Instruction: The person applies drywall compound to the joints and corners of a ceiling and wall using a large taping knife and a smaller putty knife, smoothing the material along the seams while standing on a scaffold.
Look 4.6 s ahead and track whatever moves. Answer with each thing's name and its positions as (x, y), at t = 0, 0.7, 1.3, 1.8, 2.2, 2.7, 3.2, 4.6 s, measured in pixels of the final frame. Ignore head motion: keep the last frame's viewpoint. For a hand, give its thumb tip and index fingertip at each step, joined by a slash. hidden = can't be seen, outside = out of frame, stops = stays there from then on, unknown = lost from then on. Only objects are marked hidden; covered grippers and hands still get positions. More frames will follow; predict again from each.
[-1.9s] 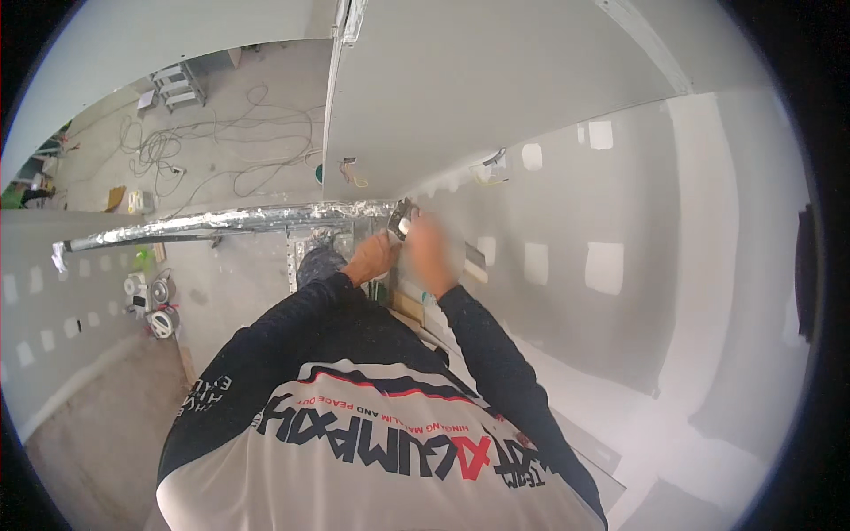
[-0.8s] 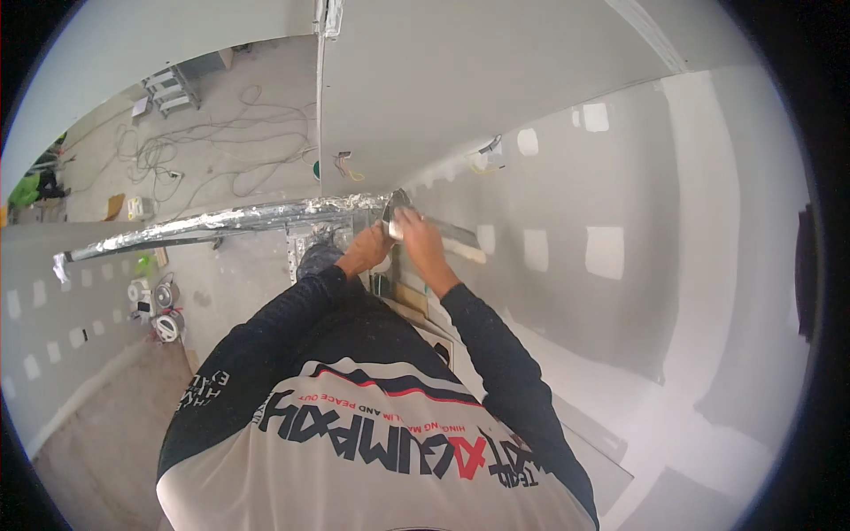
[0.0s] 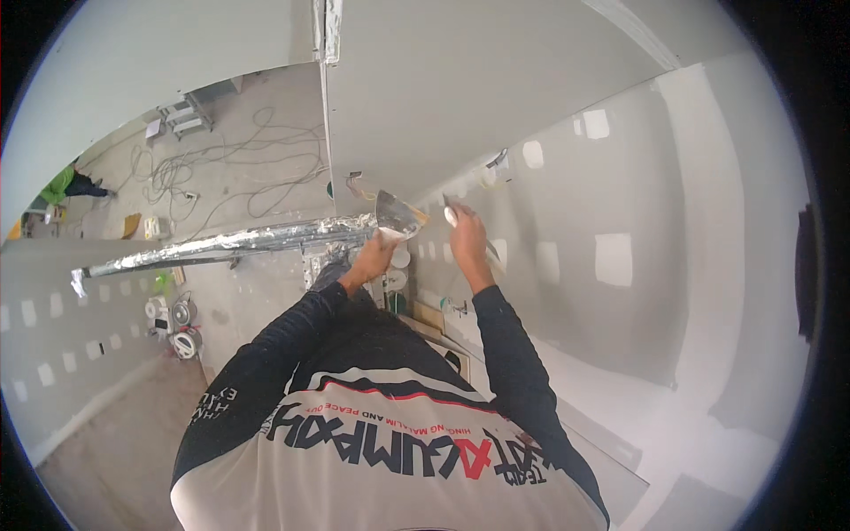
long taping trowel with white handle: (470, 230) (452, 243) (459, 241) (450, 233) (442, 227) (456, 238) (441, 228) (450, 241)
left hand: (398, 240)/(387, 235) (404, 229)/(397, 233) (405, 233)/(400, 236) (400, 234)/(398, 235) (403, 229)/(395, 233) (402, 242)/(394, 247) (399, 243)/(392, 247) (384, 219)/(367, 189)
right hand: (454, 218)/(450, 199) (424, 239)/(419, 221) (423, 237)/(419, 218) (419, 225)/(417, 207) (416, 219)/(412, 201) (430, 237)/(423, 219) (412, 223)/(408, 206) (423, 237)/(417, 218)

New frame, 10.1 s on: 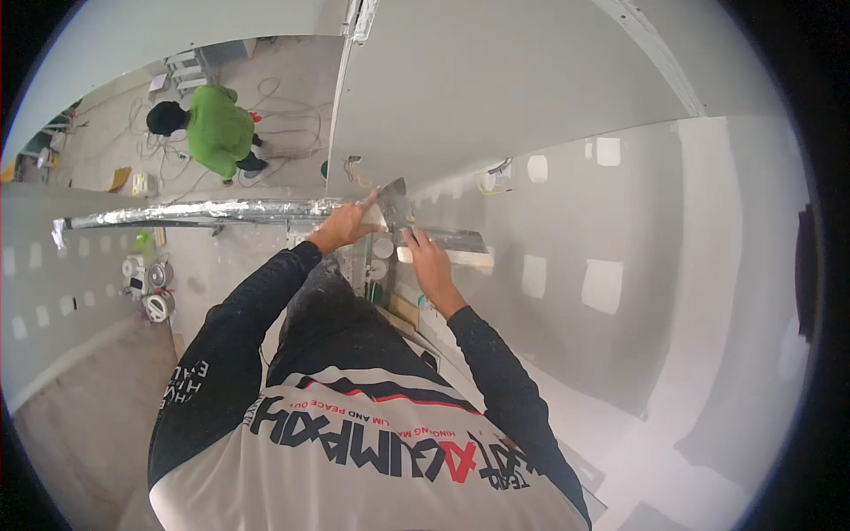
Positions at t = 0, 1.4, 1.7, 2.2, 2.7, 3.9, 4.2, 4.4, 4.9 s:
long taping trowel with white handle: (442, 243) (439, 233) (436, 232) (437, 227) (435, 214) (437, 233) (438, 239) (435, 234) (432, 231)
left hand: (380, 225)/(374, 184) (384, 222)/(378, 178) (385, 227)/(379, 185) (385, 226)/(380, 184) (390, 227)/(381, 186) (400, 250)/(393, 237) (401, 251)/(394, 243) (399, 247)/(393, 234) (394, 248)/(388, 236)
right hand: (414, 245)/(405, 225) (412, 232)/(407, 213) (410, 232)/(408, 210) (407, 223)/(408, 206) (406, 204)/(408, 193) (404, 231)/(403, 210) (405, 233)/(406, 212) (403, 233)/(403, 209) (401, 231)/(398, 210)

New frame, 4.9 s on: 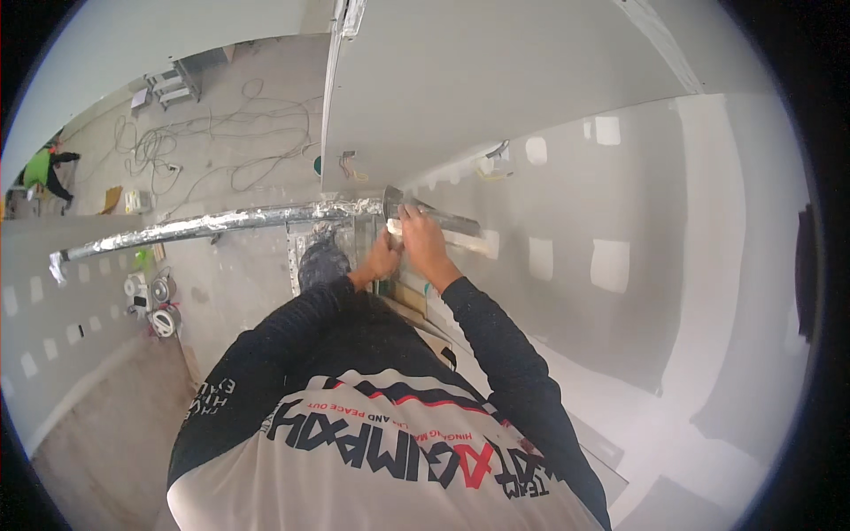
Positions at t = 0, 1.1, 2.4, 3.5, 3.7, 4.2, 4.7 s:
small putty knife with triangular blade: (392, 208) (393, 208) (402, 208) (396, 203) (409, 224) (403, 187) (391, 204)
long taping trowel with white handle: (438, 223) (451, 218) (454, 218) (434, 241) (444, 232) (466, 293) (455, 303)
left hand: (400, 243)/(393, 231) (397, 225)/(380, 221) (400, 224)/(385, 224) (398, 232)/(391, 225) (405, 252)/(396, 236) (376, 211)/(385, 179) (381, 225)/(375, 215)
right hand: (408, 226)/(402, 205) (426, 212)/(416, 193) (427, 200)/(418, 185) (413, 227)/(407, 212) (432, 211)/(431, 200) (464, 280)/(473, 275) (448, 286)/(455, 275)

